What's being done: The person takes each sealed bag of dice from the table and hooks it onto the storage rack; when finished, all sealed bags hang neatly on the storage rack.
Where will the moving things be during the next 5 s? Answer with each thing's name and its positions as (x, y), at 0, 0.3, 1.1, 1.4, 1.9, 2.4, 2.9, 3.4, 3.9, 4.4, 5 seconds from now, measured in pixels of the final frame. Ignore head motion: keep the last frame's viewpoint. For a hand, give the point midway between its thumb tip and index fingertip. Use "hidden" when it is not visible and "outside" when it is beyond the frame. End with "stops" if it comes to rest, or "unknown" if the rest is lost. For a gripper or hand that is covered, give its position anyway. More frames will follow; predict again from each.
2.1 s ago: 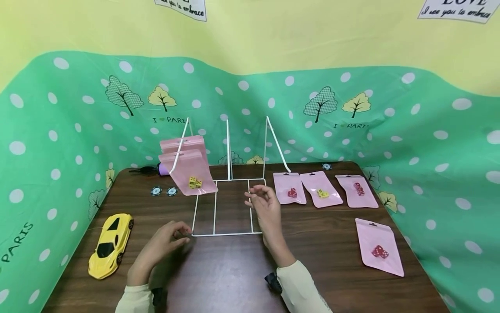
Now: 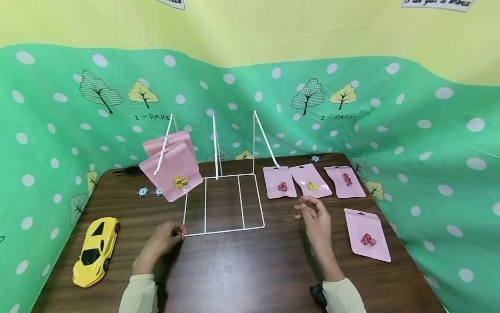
pink bag of clustered red dice: (367, 236) (367, 236) (367, 236) (367, 236) (367, 236) (367, 236) (367, 236) (365, 234) (363, 233) (361, 232) (362, 219)
right hand: (310, 202) (325, 207) (365, 219) (384, 226) (403, 238) (406, 247) (401, 248) (397, 246) (396, 247) (393, 242) (391, 231)

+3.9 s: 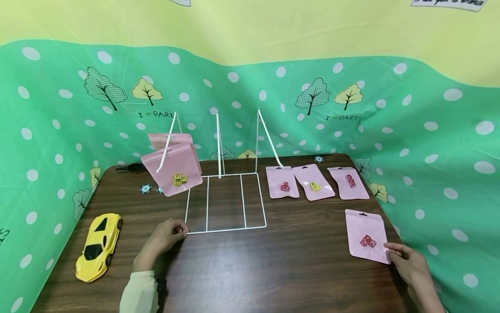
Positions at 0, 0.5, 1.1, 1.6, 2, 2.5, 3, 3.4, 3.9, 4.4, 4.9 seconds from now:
pink bag of clustered red dice: (366, 236) (365, 234) (366, 222) (361, 205) (351, 194) (347, 187) (319, 183) (285, 188) (250, 193) (229, 200) (225, 203)
right hand: (399, 250) (396, 245) (395, 234) (388, 220) (381, 211) (374, 207) (348, 204) (316, 208) (283, 209) (264, 214) (259, 217)

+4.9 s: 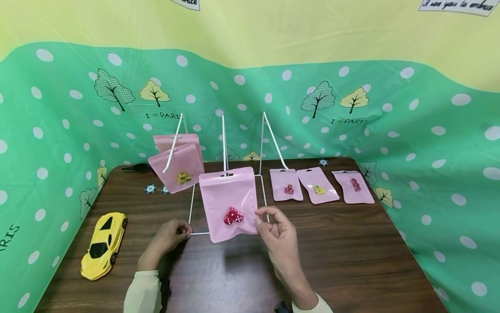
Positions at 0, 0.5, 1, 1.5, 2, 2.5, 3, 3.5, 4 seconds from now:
pink bag of clustered red dice: (230, 204) (229, 206) (229, 194) (227, 175) (225, 155) stops
right hand: (263, 218) (261, 219) (260, 209) (255, 187) (261, 177) (269, 185) (281, 187) (289, 190) (305, 189)

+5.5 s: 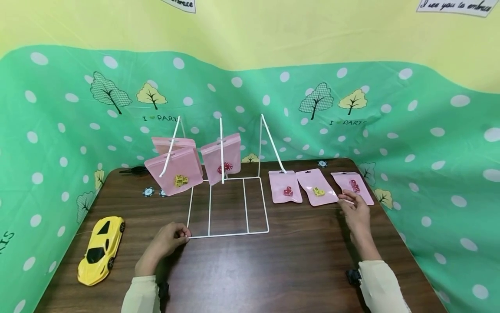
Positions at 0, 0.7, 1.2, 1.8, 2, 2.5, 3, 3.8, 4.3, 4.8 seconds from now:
pink bag of lined-up red dice: (353, 187) (353, 187) (353, 187) (353, 187) (351, 187) (352, 188) (354, 191) (355, 185) (345, 184) (338, 185)
right hand: (352, 196) (378, 195) (386, 196) (385, 199) (383, 199) (381, 200) (380, 201) (381, 196) (375, 197) (372, 204)

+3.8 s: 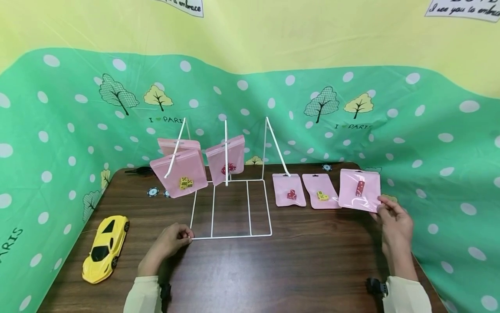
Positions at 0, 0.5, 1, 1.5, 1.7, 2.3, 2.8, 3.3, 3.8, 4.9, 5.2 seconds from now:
pink bag of lined-up red dice: (359, 190) (350, 188) (342, 190) (313, 201) (288, 208) (237, 217) (234, 218) (233, 205) (231, 183) (227, 171) (227, 171)
right hand: (387, 201) (380, 202) (377, 209) (353, 222) (330, 227) (277, 229) (272, 231) (268, 218) (261, 197) (272, 196) (281, 194)

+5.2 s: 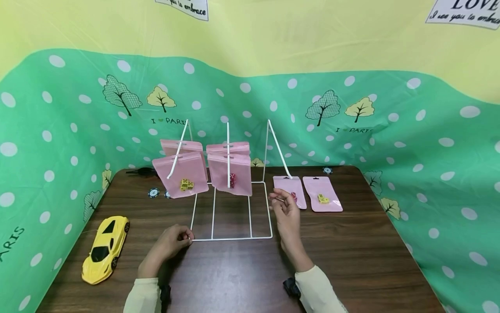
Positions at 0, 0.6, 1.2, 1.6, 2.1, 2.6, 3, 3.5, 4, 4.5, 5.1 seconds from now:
pink bag of yellow dice: (322, 194) (322, 194) (322, 194) (322, 194) (322, 194) (322, 194) (321, 194) (326, 195) (332, 189) (327, 183) (331, 194)
right hand: (282, 196) (310, 195) (342, 197) (358, 202) (356, 205) (351, 204) (348, 203) (355, 204) (359, 201) (353, 195) (358, 207)

